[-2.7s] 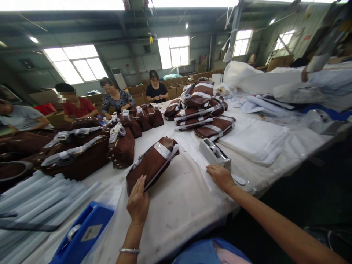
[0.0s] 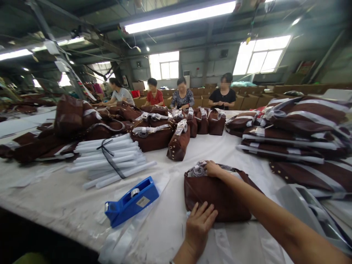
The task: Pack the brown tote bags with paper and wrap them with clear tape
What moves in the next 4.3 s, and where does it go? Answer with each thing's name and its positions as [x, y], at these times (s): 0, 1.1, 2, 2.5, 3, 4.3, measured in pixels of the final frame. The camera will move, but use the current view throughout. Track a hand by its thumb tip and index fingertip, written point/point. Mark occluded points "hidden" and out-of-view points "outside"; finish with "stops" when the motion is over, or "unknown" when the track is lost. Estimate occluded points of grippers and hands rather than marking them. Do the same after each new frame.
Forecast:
brown tote bag with wrapping bands: [220, 194] [231, 200] [231, 198] [232, 196] [231, 199] [231, 195]
translucent wrapping strip: hidden [240, 249] [228, 238] [226, 233] [225, 224] [223, 223]
left hand: [210, 217]/[218, 212] [217, 225]/[225, 219] [207, 222]/[221, 213] [207, 220]/[222, 212] [204, 218]/[220, 210] [206, 218]/[220, 209]

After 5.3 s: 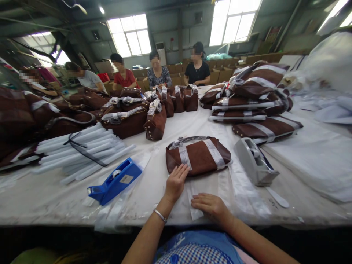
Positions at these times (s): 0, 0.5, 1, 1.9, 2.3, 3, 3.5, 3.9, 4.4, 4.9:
translucent wrapping strip: [193, 187] [191, 184] [190, 181] [186, 166] [188, 178] [186, 165] [186, 163] stops

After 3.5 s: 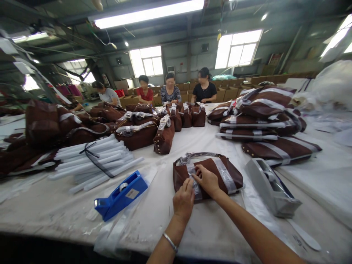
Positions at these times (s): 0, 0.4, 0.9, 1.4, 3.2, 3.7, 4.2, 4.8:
right hand: [194, 173]/[195, 169] [208, 172]/[208, 167] [284, 188]/[281, 191] [313, 217]/[305, 215] unknown

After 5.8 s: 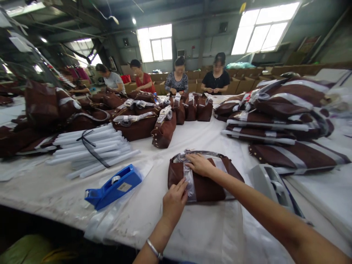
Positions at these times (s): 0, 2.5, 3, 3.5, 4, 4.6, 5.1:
brown tote bag with wrapping bands: [206, 178] [329, 77] stops
brown tote bag with studs: [164, 128] [164, 128] [162, 129] [176, 154] [189, 190] stops
left hand: [184, 192]/[188, 184] [185, 135]/[184, 125] [156, 126]/[148, 120] [162, 127]/[160, 132] [184, 221]/[190, 186] [174, 213]/[188, 206] [169, 209]/[175, 207]

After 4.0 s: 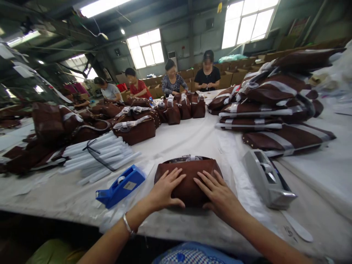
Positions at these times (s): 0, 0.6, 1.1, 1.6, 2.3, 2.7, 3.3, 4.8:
brown tote bag with studs: [188, 181] [187, 182] [186, 182] [183, 180] [184, 177] [184, 177] [182, 176] [164, 162]
left hand: [183, 205]/[186, 175] [175, 200]/[185, 193] [171, 199]/[176, 196] [182, 192]/[182, 178] [182, 195]/[179, 175] [178, 194]/[172, 173] [184, 192]/[178, 173] [178, 183]/[182, 172]
right hand: [203, 200]/[194, 179] [206, 196]/[193, 190] [201, 196]/[188, 193] [202, 193]/[189, 191] [187, 182]/[184, 168] [187, 181]/[184, 167] [185, 184]/[181, 169] [178, 163]/[176, 150]

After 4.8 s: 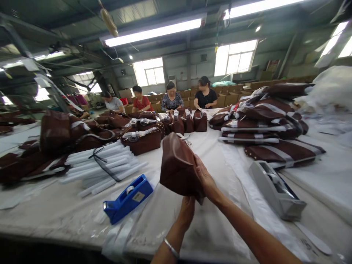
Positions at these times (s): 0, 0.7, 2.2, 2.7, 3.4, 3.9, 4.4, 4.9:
brown tote bag with studs: [180, 169] [195, 186] [196, 186] [195, 185] stops
left hand: [194, 190]/[195, 181] [174, 203]/[185, 194] [185, 189]/[187, 181] [189, 190]/[185, 176] [191, 189]/[190, 175] [194, 189]/[190, 174] [195, 194]/[198, 183] [194, 194]/[198, 184]
right hand: [195, 169]/[191, 157] [217, 195]/[203, 184] [198, 198]/[191, 182] [191, 186]/[186, 173] [196, 178]/[196, 161] [202, 175]/[206, 159] [206, 195]/[202, 181] [221, 197]/[217, 200]

